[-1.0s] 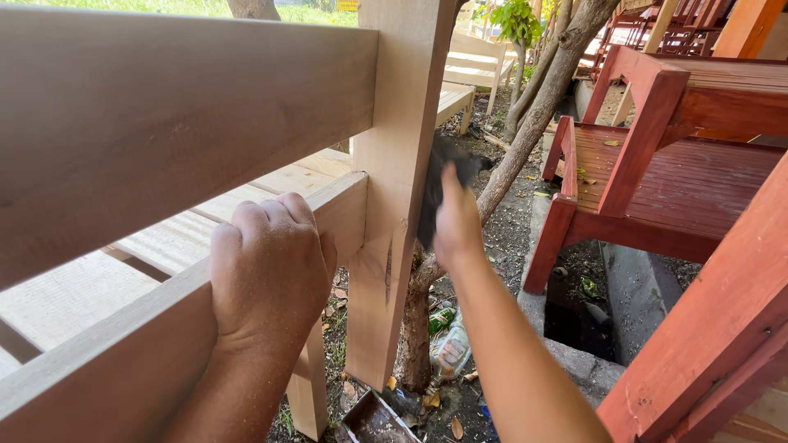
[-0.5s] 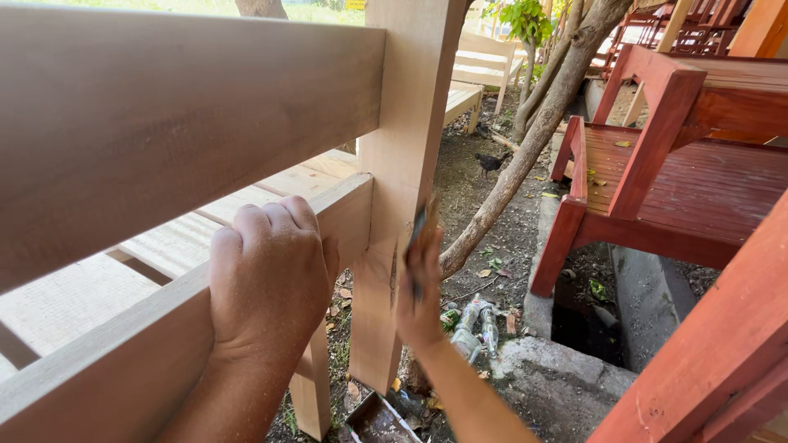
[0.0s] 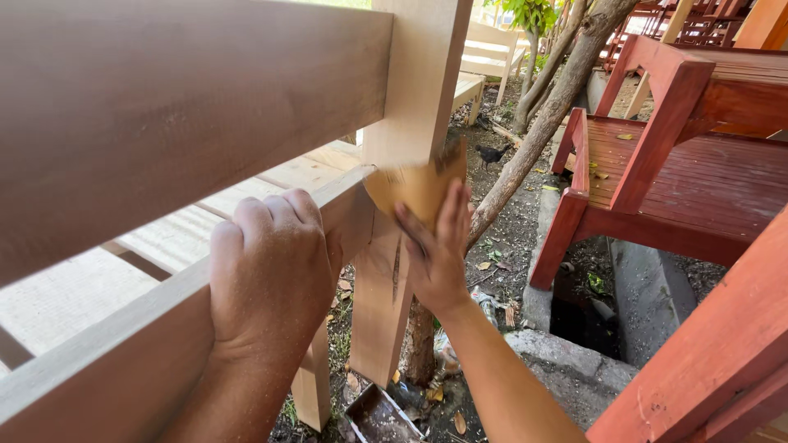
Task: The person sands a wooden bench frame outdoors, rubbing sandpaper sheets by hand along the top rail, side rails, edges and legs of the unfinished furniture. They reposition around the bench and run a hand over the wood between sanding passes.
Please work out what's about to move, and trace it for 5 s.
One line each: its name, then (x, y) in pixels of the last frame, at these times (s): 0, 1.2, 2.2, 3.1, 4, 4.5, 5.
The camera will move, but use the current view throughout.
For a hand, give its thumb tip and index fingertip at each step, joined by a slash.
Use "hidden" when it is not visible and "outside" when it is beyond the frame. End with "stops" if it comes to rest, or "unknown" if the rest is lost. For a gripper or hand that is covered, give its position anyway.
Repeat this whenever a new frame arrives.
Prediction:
folded sandpaper sheet, black with tan backing: (419, 192) (439, 223) (419, 175) outside outside hidden hidden
left hand: (323, 224)/(286, 233) (326, 228)/(284, 233) (311, 229)/(292, 232) (360, 315)/(345, 278) unknown
right hand: (413, 239)/(401, 212) (422, 239)/(419, 210) (406, 210)/(421, 165) outside outside unknown

